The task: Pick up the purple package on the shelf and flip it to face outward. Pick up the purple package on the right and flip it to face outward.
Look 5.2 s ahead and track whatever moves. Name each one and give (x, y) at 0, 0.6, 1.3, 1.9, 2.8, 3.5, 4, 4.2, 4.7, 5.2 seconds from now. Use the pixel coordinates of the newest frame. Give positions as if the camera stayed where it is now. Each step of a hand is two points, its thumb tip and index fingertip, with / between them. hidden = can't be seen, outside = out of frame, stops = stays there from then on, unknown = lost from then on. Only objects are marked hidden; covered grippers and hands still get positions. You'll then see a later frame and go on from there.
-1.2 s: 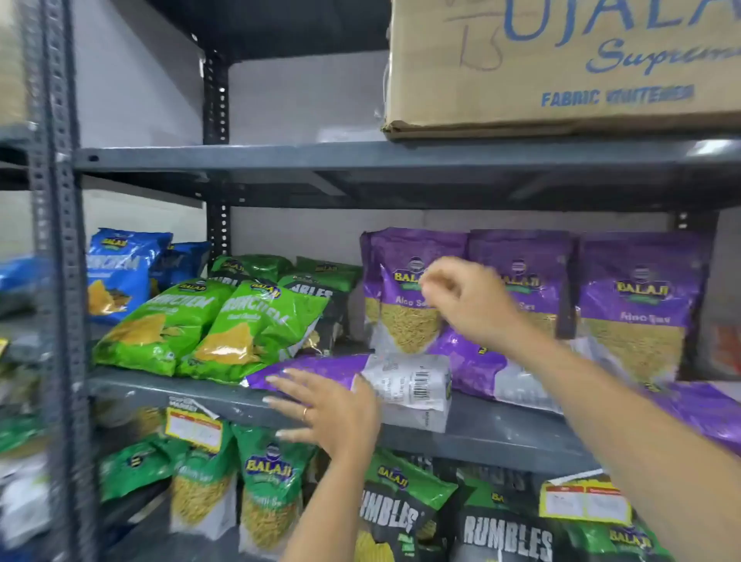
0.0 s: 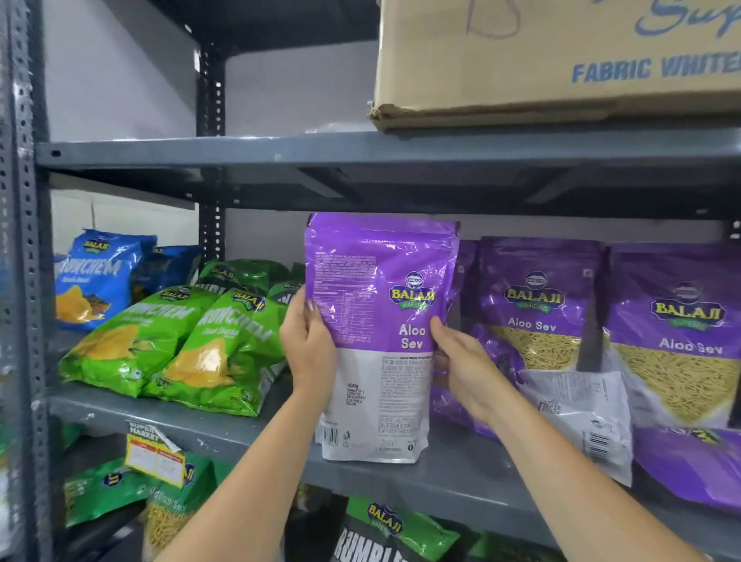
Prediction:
purple Balaji Aloo Sev pouch: (376, 336) (371, 331) (370, 335) (370, 329) (358, 327) stops
purple Balaji Aloo Sev pouch: (544, 400) (544, 400) (544, 400) (544, 400) (541, 363) (545, 347) (545, 351) (540, 348) (523, 341) (522, 342)
purple Balaji Aloo Sev pouch: (700, 466) (700, 466) (700, 466) (700, 466) (700, 466) (700, 466) (700, 466) (700, 466) (700, 466) outside
left hand: (311, 304)/(323, 284) (394, 363)/(377, 339) (345, 379)/(346, 351) (324, 362)/(337, 359) (531, 387)/(488, 365) (513, 362)/(487, 319) (545, 376)/(527, 353) (566, 376)/(511, 345) (493, 359)/(486, 345) (632, 438)/(617, 434)
right hand: (430, 317)/(407, 334) (444, 309)/(412, 339) (390, 351)/(400, 328) (389, 378)/(395, 360) (611, 340)/(611, 369) (598, 348)/(576, 350) (582, 363)/(573, 354) (559, 364)/(568, 358) (566, 374)/(573, 358) outside/(732, 395)

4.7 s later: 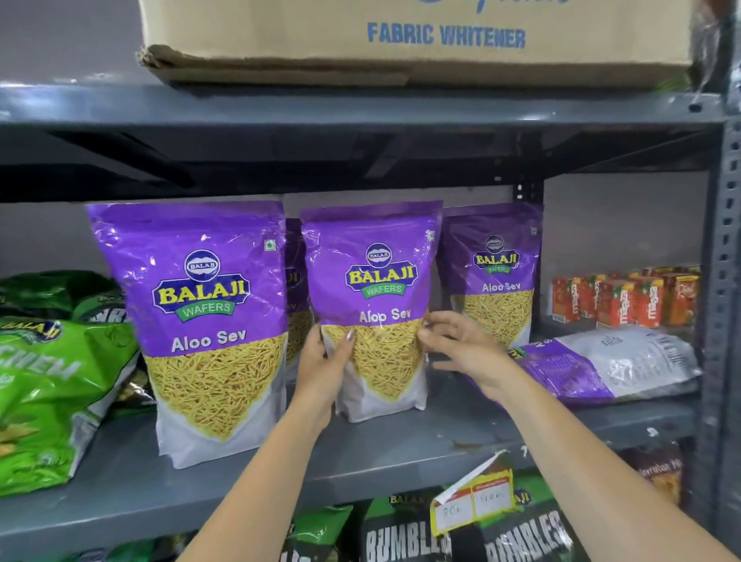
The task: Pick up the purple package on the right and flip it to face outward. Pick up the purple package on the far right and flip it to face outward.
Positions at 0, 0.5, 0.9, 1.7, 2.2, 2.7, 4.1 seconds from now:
purple Balaji Aloo Sev pouch: (602, 365) (579, 370) (582, 344) (541, 292) (538, 294) (539, 297) (531, 291)
left hand: (354, 333)/(347, 321) (468, 374)/(458, 373) (507, 327)/(517, 309) (514, 248)/(485, 249) (543, 321)/(508, 285) (593, 334)/(520, 319) (395, 347)/(386, 318)
right hand: (417, 331)/(421, 315) (538, 324)/(528, 318) (581, 325)/(586, 329) (564, 321)/(554, 309) (582, 304)/(550, 311) (568, 336)/(559, 332) (515, 321)/(525, 299)

